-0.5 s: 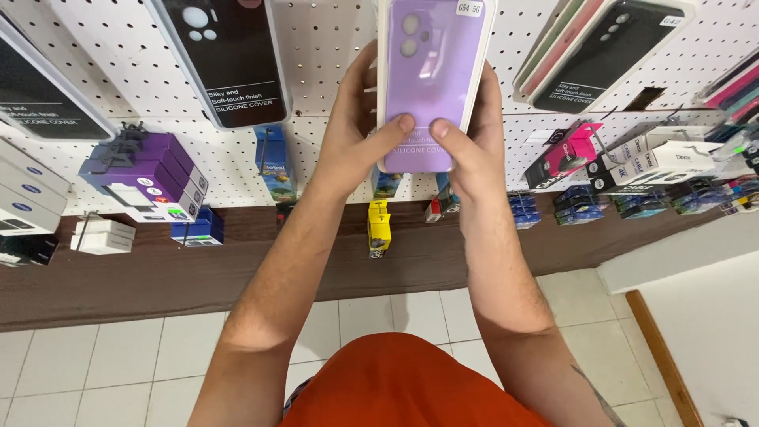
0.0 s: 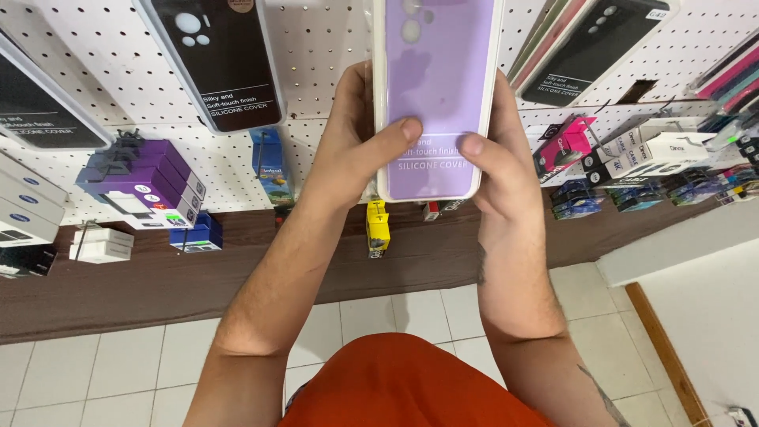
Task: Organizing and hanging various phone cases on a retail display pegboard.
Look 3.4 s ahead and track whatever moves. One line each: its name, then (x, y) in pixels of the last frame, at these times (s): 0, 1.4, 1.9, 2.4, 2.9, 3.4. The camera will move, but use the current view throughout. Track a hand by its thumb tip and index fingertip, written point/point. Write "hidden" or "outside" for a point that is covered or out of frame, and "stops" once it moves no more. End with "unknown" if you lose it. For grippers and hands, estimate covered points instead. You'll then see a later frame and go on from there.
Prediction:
stack of packaged phone cases with lilac case on top: (434, 85) outside outside outside outside hidden
left hand: (415, 127)/(394, 75) outside outside outside outside unknown
right hand: (464, 143)/(471, 63) outside outside outside outside unknown

